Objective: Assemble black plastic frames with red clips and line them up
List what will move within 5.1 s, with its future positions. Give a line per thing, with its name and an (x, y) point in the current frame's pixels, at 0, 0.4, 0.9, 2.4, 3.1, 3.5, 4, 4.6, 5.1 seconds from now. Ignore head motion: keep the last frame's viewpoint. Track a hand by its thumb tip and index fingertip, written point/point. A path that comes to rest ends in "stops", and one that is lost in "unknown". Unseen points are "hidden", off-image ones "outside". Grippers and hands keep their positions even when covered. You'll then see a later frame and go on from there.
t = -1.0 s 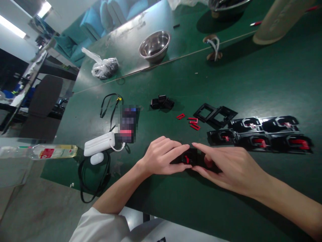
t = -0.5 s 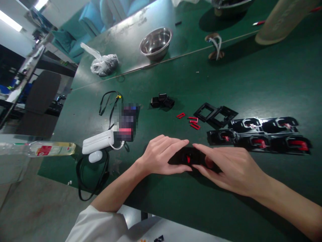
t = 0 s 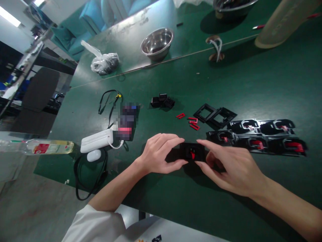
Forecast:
assembled black frame with red clip: (192, 153) (193, 151) (192, 149) (211, 154) (242, 166) (264, 169) (263, 167) stops
left hand: (187, 161)/(184, 141) (185, 157)/(184, 141) (186, 156)/(183, 140) (205, 159)/(206, 146) (234, 172)/(231, 154) (258, 180)/(246, 154) (258, 181)/(245, 154) (246, 175)/(236, 171) (243, 176)/(245, 170)
right hand: (201, 159)/(198, 142) (201, 158)/(198, 141) (205, 160)/(200, 147) (188, 186)/(194, 187) (181, 190)/(187, 190) (180, 191)/(191, 193) (185, 193)/(193, 198) (185, 199)/(194, 199) (184, 197)/(195, 201)

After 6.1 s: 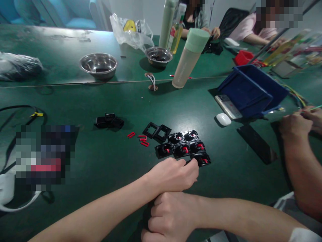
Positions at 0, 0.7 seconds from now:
right hand: (144, 238)/(153, 234) (146, 230)/(153, 231)

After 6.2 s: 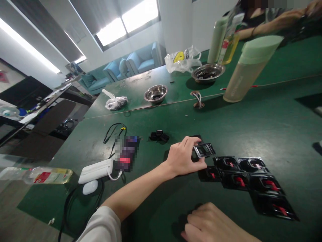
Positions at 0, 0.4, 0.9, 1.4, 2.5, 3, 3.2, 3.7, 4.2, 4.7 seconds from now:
black plastic frame: (204, 151) (204, 150) (197, 150) (191, 164) (186, 190) (188, 194) (188, 195) (187, 197) (186, 197) (186, 200)
left hand: (202, 159)/(200, 142) (202, 159)/(198, 140) (196, 160)/(190, 139) (188, 175)/(184, 153) (180, 198)/(182, 181) (181, 199)/(187, 183) (181, 201)/(188, 184) (184, 206)/(188, 186) (187, 211)/(186, 186) (189, 210)/(185, 185)
right hand: (189, 230)/outside (188, 224)/(194, 237) (188, 222)/(192, 237) (186, 219)/(196, 235) (198, 188)/(209, 206) unknown

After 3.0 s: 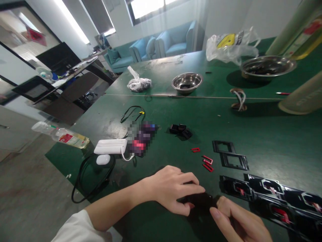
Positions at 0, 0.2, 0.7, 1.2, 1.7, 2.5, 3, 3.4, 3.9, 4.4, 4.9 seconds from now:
black plastic frame: (203, 201) (202, 202) (202, 205) (200, 204) (200, 207) (201, 206) (202, 208) (201, 206) stops
left hand: (192, 203)/(203, 189) (193, 205)/(204, 191) (194, 211)/(203, 192) (196, 217)/(200, 192) (200, 217)/(200, 191) (188, 171)/(183, 172) (189, 159)/(184, 161) (189, 151)/(184, 154) (190, 154)/(188, 152) (191, 152)/(192, 143) (190, 151)/(194, 135)

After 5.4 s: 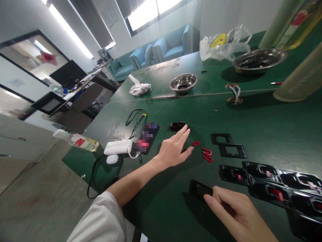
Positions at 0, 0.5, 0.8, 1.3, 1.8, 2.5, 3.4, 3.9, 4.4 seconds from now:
small black plastic insert: (185, 130) (185, 130) (184, 132) (183, 134) (183, 134) (182, 136) (182, 139) (182, 141) (183, 143)
left hand: (192, 147)/(191, 129) (192, 147)/(191, 130) (192, 147)/(191, 131) (192, 148)/(190, 131) (191, 148)/(190, 131) (189, 147)/(190, 133) (183, 144)/(187, 135) (183, 145)/(186, 137) (185, 146)/(185, 138)

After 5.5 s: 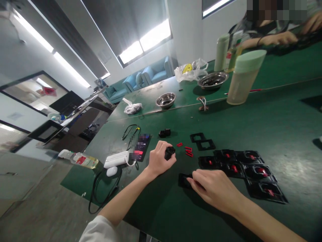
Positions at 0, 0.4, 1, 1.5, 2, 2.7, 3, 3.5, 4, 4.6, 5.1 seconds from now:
small black plastic insert: (170, 153) (171, 160) (171, 162) (171, 163) (171, 165) (171, 165) (172, 167) (172, 167) (172, 167) (174, 170) (174, 170)
left hand: (172, 153)/(171, 148) (173, 162)/(173, 156) (174, 164)/(174, 158) (174, 165)/(174, 158) (174, 167)/(175, 159) (177, 168)/(175, 161) (176, 170)/(176, 161) (175, 172)/(178, 161) (179, 171)/(177, 162) (180, 176)/(179, 163) (181, 177)/(174, 165)
right hand: (190, 177)/(199, 187) (189, 177)/(195, 182) (188, 178)/(189, 174) (190, 184)/(190, 171) (191, 186)/(190, 172) (193, 187)/(191, 172) (192, 187)/(192, 172) (192, 188)/(191, 172) (193, 187)/(192, 172) (193, 186)/(191, 174) (194, 186)/(192, 175)

